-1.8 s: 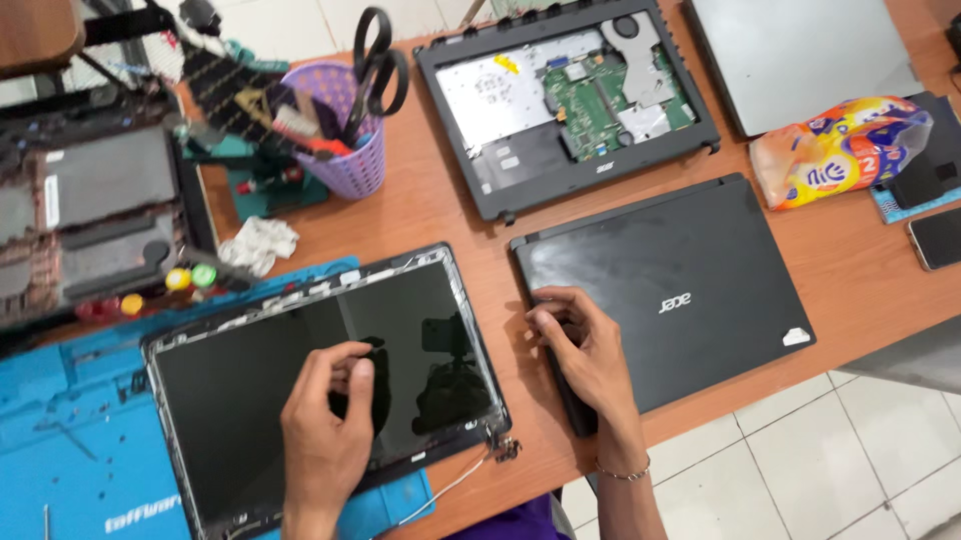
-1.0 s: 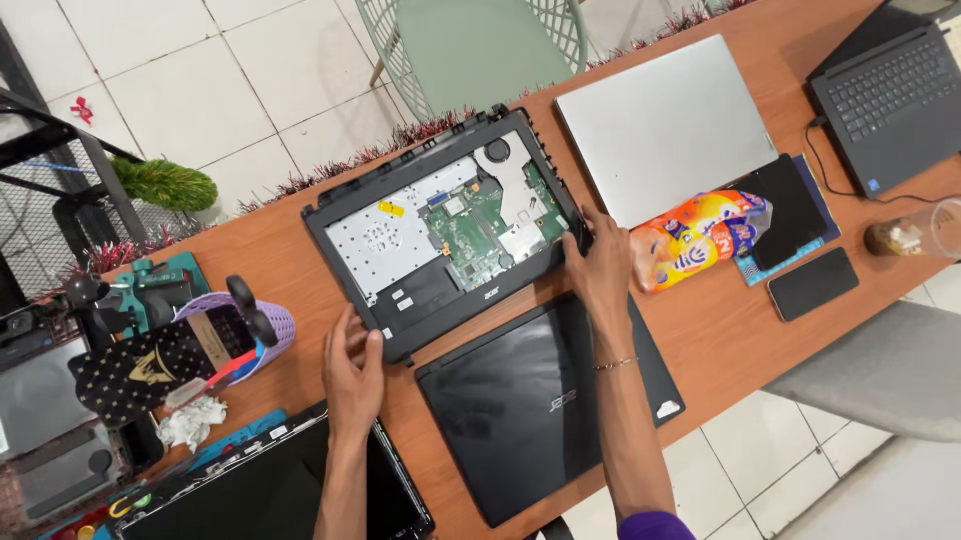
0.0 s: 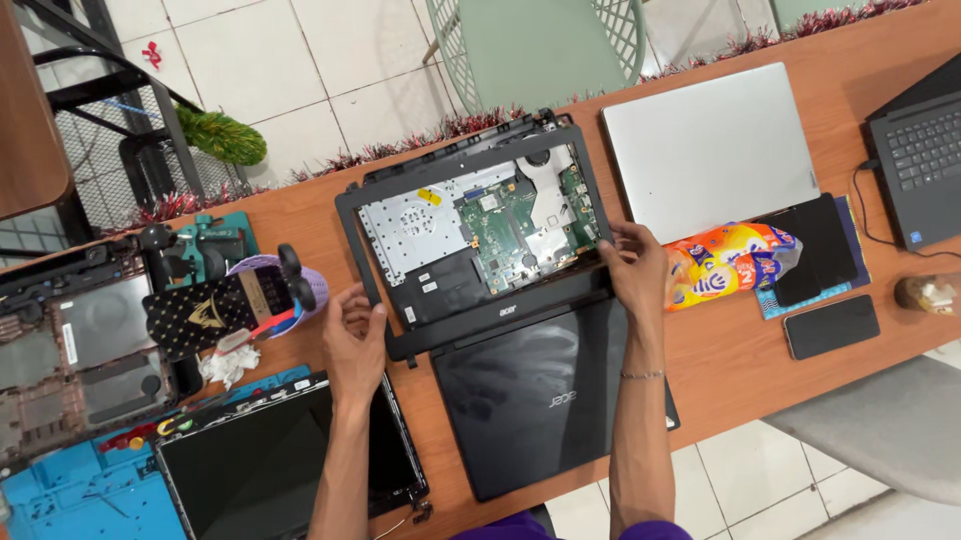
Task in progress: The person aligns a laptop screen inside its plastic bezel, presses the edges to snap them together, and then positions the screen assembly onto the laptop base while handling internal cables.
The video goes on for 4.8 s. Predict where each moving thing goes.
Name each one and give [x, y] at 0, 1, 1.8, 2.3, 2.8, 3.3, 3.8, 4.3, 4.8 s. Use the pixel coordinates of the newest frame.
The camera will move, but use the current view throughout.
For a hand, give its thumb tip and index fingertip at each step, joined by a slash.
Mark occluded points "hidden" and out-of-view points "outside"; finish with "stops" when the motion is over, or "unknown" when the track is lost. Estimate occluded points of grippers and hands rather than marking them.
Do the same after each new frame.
black Acer screen bezel: [475, 240] [367, 467] [319, 508] [316, 503] [316, 505] [316, 505] [316, 504] [314, 501] [315, 494]
laptop screen assembly with hinges and cables: [285, 465] [285, 465] [285, 465] [285, 465] [325, 477] [325, 478] [324, 477] [321, 475] [323, 469]
left hand: [382, 306]/[367, 288] [246, 530]/[226, 501] outside outside outside outside outside/[202, 537] outside/[200, 538] outside/[204, 533]
right hand: [600, 243]/[611, 224] [517, 445]/[523, 417] [452, 467]/[453, 439] [447, 463]/[448, 434] [445, 470]/[446, 439] [444, 472]/[445, 441] [441, 469]/[444, 440] [443, 468]/[450, 445] [454, 464]/[459, 446]

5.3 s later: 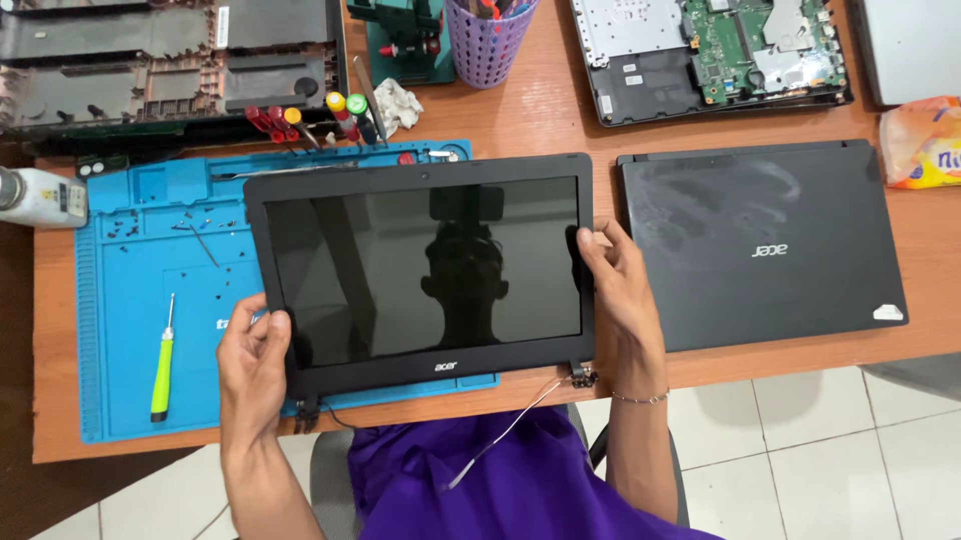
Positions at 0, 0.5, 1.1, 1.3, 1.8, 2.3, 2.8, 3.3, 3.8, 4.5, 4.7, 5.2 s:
black Acer screen bezel: [426, 273] [437, 283] stops
laptop screen assembly with hinges and cables: [426, 273] [436, 283] [436, 282] [436, 280] [435, 287] [436, 284] [437, 286] [435, 292] [438, 288] stops
left hand: [285, 312]/[285, 296] [261, 277]/[281, 285] [230, 204]/[242, 243] [246, 208]/[269, 209] [258, 205]/[273, 223] [257, 207]/[266, 217] [284, 212]/[292, 217] [340, 211]/[347, 208] [377, 205]/[353, 214] [404, 204]/[386, 214] [419, 205]/[397, 210] [441, 199]/[412, 209]
right hand: [584, 238]/[573, 241] [590, 214]/[574, 211] [577, 187]/[586, 151] [571, 183]/[574, 165] [575, 171]/[564, 175] [575, 173]/[563, 175] [579, 173]/[567, 171] [573, 175]/[559, 175] [574, 176]/[559, 174] [566, 176]/[554, 174] stops

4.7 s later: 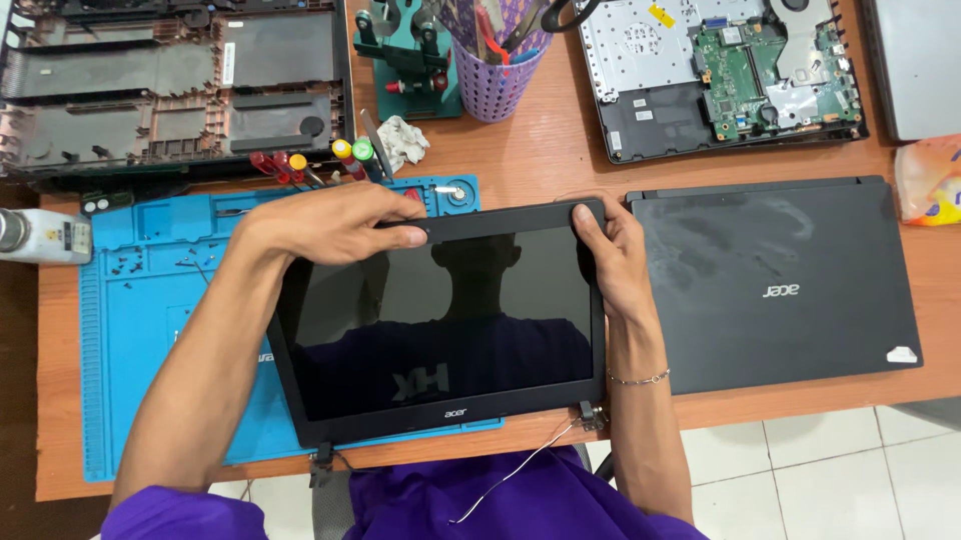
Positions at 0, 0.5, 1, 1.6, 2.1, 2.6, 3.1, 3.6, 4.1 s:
left hand: [423, 237]/[400, 240] [445, 232]/[415, 239] [459, 223]/[426, 238] [497, 218]/[487, 230] [521, 221]/[509, 223] [533, 214]/[520, 216] [581, 202]/[553, 205] [584, 197]/[555, 201] [583, 210]/[555, 215]
right hand: [576, 208]/[561, 205] [573, 207]/[561, 207] [577, 206]/[563, 212] [575, 208]/[561, 212] [587, 208]/[561, 216] [587, 214]/[556, 223] [585, 217]/[554, 228] [578, 235]/[550, 237] [573, 239]/[554, 259]

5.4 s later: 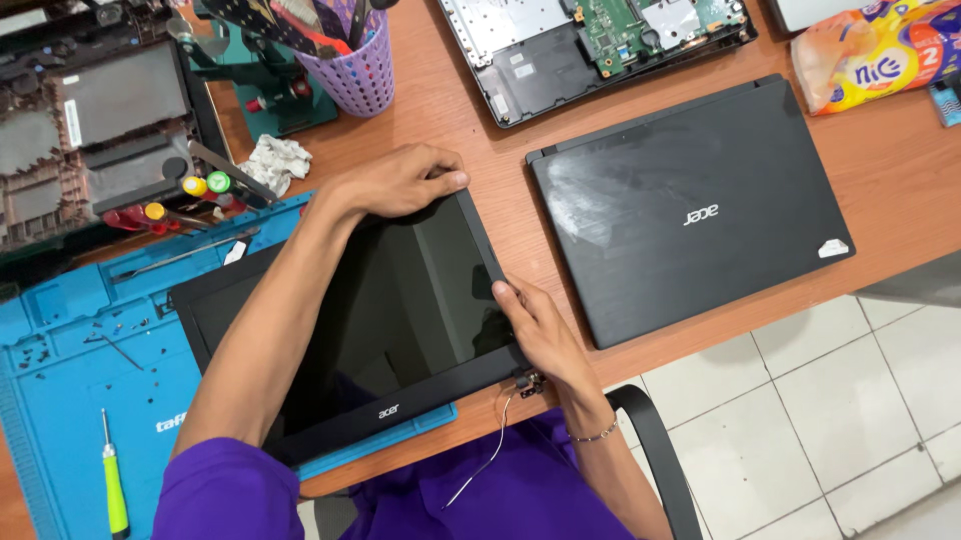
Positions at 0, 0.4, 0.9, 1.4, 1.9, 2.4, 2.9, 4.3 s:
black Acer screen bezel: [353, 320] [351, 324] [348, 325] [347, 327] [346, 327] [342, 345] [337, 362] [311, 376]
laptop screen assembly with hinges and cables: [353, 320] [351, 324] [348, 325] [347, 327] [346, 327] [342, 345] [337, 362] [311, 376]
left hand: [465, 179]/[453, 188] [484, 253]/[480, 238] [490, 277]/[481, 266] [487, 273]/[480, 262] [488, 340]/[489, 315] [474, 412]/[473, 369] [498, 424]/[490, 387] [482, 403]/[485, 372]
right hand: [498, 285]/[481, 278] [493, 283]/[486, 280] [498, 294]/[491, 282] [512, 331]/[493, 339] [516, 341]/[495, 348] [514, 337]/[487, 328] [541, 353]/[523, 277] [531, 392]/[541, 350]

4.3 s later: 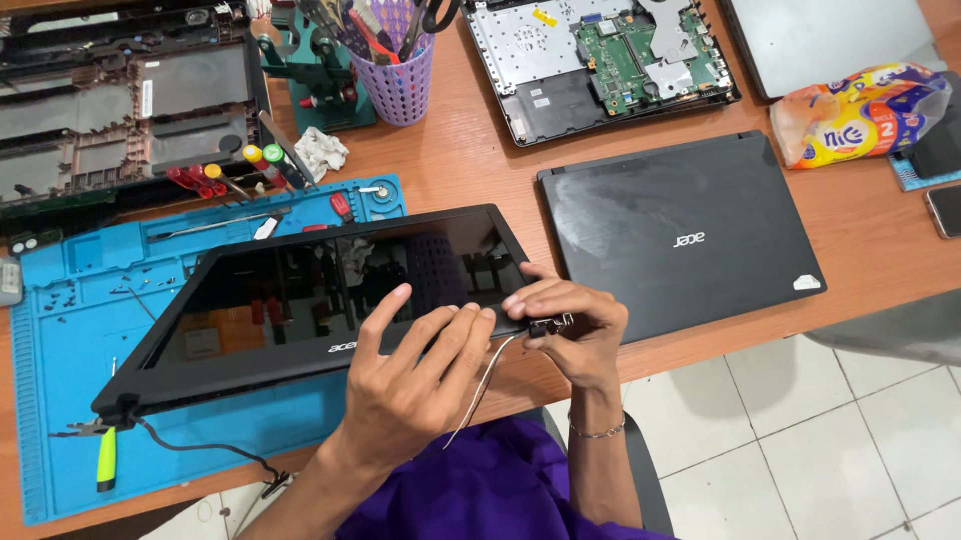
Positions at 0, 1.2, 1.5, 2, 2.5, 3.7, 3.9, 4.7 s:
left hand: [478, 341]/[483, 310] [456, 340]/[450, 322] [424, 346]/[417, 331] [403, 352]/[394, 334] [392, 356]/[387, 341] [394, 354]/[389, 336] [389, 354]/[385, 338] [371, 361]/[362, 336]
right hand: [520, 348]/[531, 312] [547, 314]/[553, 305] [549, 314]/[556, 306] [552, 312]/[564, 305] [558, 309]/[570, 304] [464, 339]/[431, 315] [467, 340]/[431, 317] [453, 353]/[410, 324]

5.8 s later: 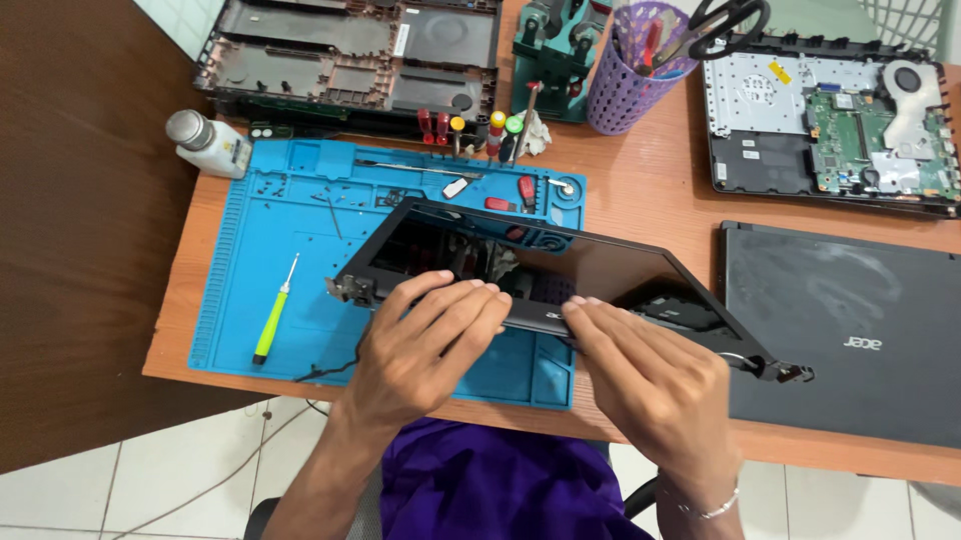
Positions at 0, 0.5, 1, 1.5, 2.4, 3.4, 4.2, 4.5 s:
left hand: [499, 322]/[503, 298] [475, 357]/[483, 324] [408, 317]/[413, 296] [403, 306]/[416, 303] [404, 307]/[392, 291] stops
right hand: [592, 334]/[575, 303] [540, 326]/[508, 294] [542, 319]/[512, 293] [540, 323]/[513, 298] [541, 321]/[523, 296] [409, 322]/[408, 269] [407, 314]/[408, 281] [402, 321]/[404, 282]

